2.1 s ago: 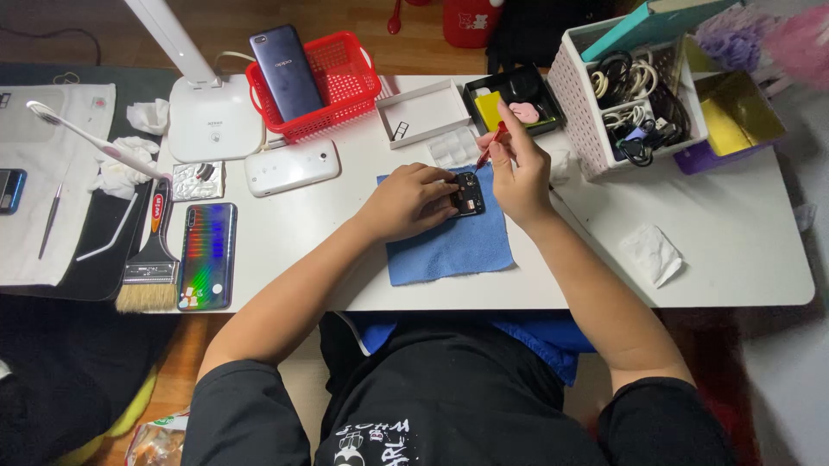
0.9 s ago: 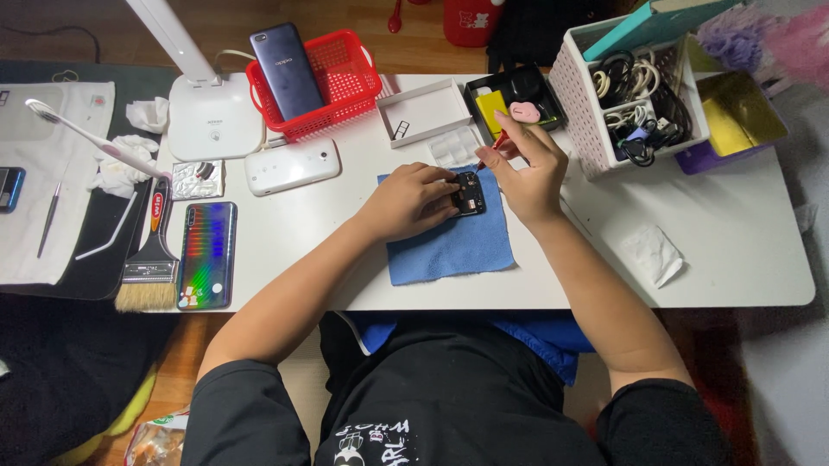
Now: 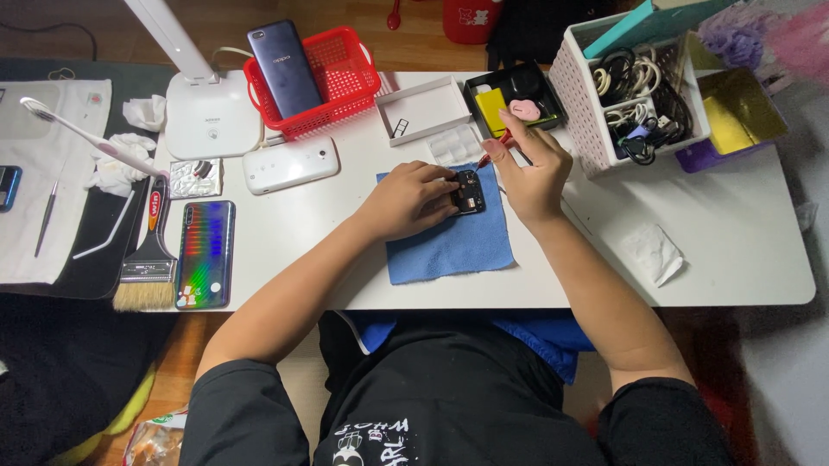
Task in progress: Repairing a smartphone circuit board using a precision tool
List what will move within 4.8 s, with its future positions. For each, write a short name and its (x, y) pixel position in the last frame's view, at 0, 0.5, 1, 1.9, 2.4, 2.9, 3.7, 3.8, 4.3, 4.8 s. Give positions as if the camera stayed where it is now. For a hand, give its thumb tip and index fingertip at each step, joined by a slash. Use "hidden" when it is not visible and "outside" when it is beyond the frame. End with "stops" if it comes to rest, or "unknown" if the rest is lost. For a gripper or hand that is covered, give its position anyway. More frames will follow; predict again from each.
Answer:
red precision screwdriver: (494, 149) (493, 148) (493, 150) (492, 149) (492, 152) (490, 152) (490, 152) (493, 148) (541, 125) (482, 161)
right hand: (486, 138)/(502, 109) (489, 138)/(499, 109) (503, 134)/(506, 110) (504, 137)/(504, 115) (499, 137)/(502, 114) (490, 143)/(497, 120) (494, 141)/(497, 115) (485, 146)/(495, 119) (543, 127)/(542, 99) (472, 174)/(475, 162)

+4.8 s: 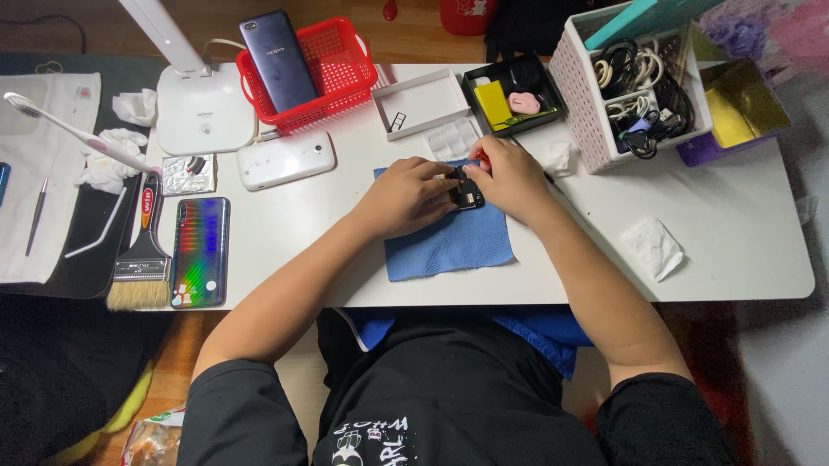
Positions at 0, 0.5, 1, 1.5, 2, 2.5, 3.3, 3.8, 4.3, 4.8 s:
left hand: (450, 207)/(455, 186) (450, 208)/(455, 185) (450, 208)/(454, 184) (451, 207)/(455, 186) (451, 207)/(456, 185) (452, 208)/(455, 185) (451, 208)/(454, 185) (451, 207)/(455, 186) (451, 207)/(455, 185) (453, 191)/(451, 175)
right hand: (470, 169)/(473, 157) (473, 161)/(478, 159) (474, 165)/(478, 157) (471, 164)/(477, 161) (472, 163)/(479, 160) (472, 164)/(476, 156) (471, 163)/(477, 159) (471, 162)/(479, 160) (472, 159)/(482, 157) (466, 161)/(466, 173)

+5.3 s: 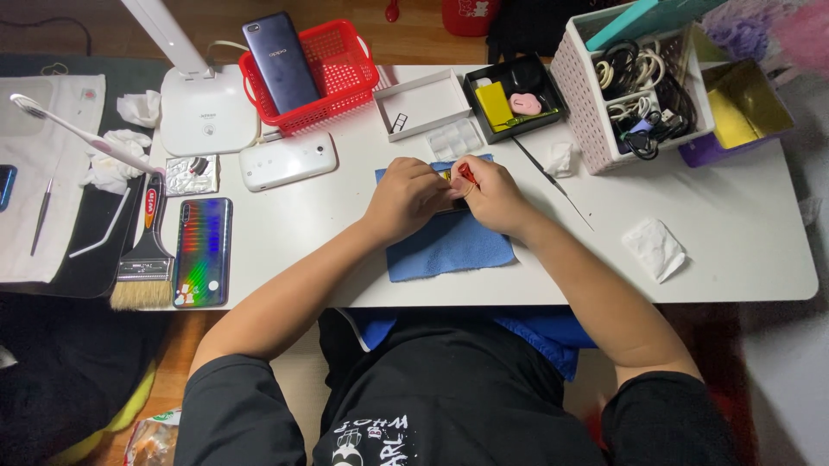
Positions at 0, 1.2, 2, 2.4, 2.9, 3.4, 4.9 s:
red precision screwdriver: (466, 172) (489, 156) (481, 161) (480, 163) (523, 133) (512, 152) (486, 119)
left hand: (456, 197)/(447, 190) (429, 157)/(428, 154) (434, 163)/(431, 162) (433, 167)/(433, 164) (434, 162)/(436, 157) (445, 180)/(440, 175) (445, 188)/(442, 183)
right hand: (451, 175)/(455, 184) (472, 157)/(473, 152) (464, 167)/(463, 157) (463, 167)/(462, 159) (508, 132)/(501, 129) (507, 165)/(507, 159) (507, 99)/(489, 115)

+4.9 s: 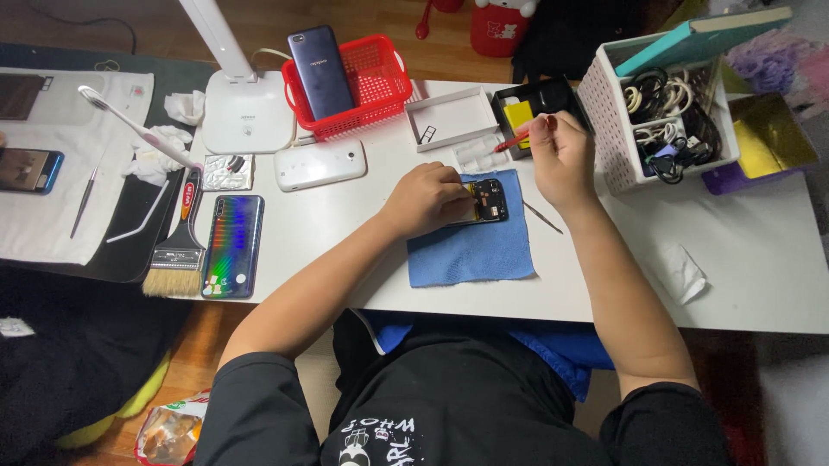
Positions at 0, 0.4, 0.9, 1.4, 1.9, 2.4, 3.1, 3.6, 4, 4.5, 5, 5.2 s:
red precision screwdriver: (516, 138) (527, 161) (518, 166) (517, 158) (513, 160) (513, 167) (519, 170) (520, 168) (538, 160) (522, 175) stops
left hand: (469, 202)/(466, 197) (470, 206)/(466, 199) (469, 205)/(466, 198) (471, 206)/(466, 199) (468, 207)/(466, 199) (467, 206)/(466, 199) (468, 207)/(466, 200) (477, 218)/(473, 200) stops
right hand: (537, 121)/(518, 134) (535, 137)/(528, 154) (520, 147)/(522, 156) (503, 159)/(515, 133) (510, 161)/(507, 129) (499, 161)/(503, 137) (512, 153)/(518, 132) (534, 145)/(525, 130) (565, 135)/(558, 115) (531, 146)/(523, 132) stops

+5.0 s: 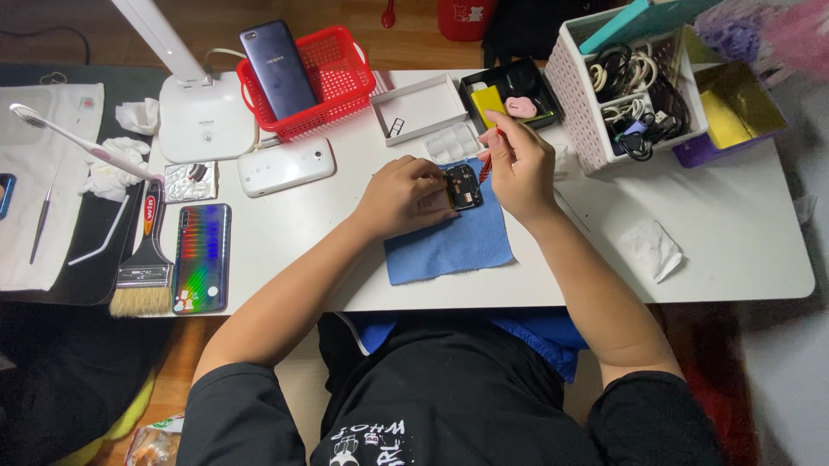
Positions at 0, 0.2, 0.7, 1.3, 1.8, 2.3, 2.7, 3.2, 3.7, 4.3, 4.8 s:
red precision screwdriver: (488, 163) (488, 163) (487, 165) (486, 166) (484, 168) (485, 163) (481, 163) (481, 160) (466, 161) (475, 160) (481, 154)
right hand: (496, 131)/(486, 116) (495, 131)/(486, 117) (493, 133)/(485, 116) (496, 130)/(486, 115) (493, 132)/(484, 116) (475, 145)/(474, 124) (479, 143)/(466, 126) (468, 149)/(469, 126) (468, 153)/(453, 143) (468, 147)/(458, 138) (466, 150)/(465, 130)

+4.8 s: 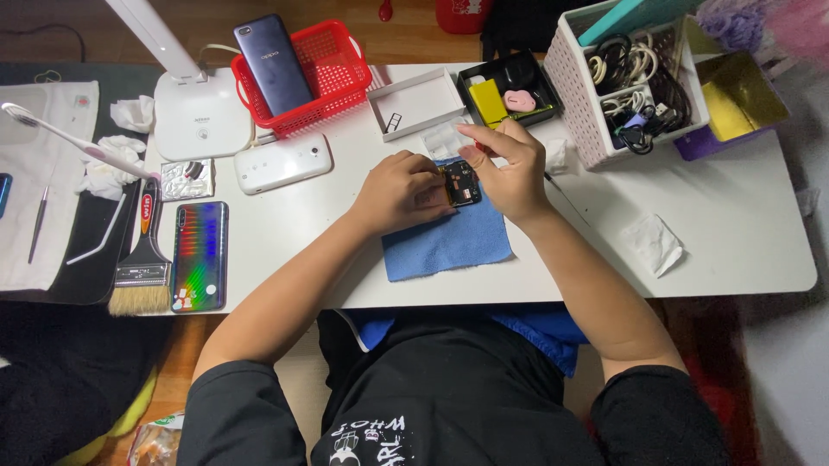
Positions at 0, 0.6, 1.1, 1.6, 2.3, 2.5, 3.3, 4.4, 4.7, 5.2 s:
right hand: (464, 146)/(462, 125) (459, 146)/(461, 123) (474, 138)/(459, 131) (470, 138)/(469, 118) (462, 148)/(465, 126) (469, 141)/(466, 121) (473, 137)/(476, 114) (489, 129)/(481, 106) (467, 142)/(475, 112) (496, 129)/(484, 105)

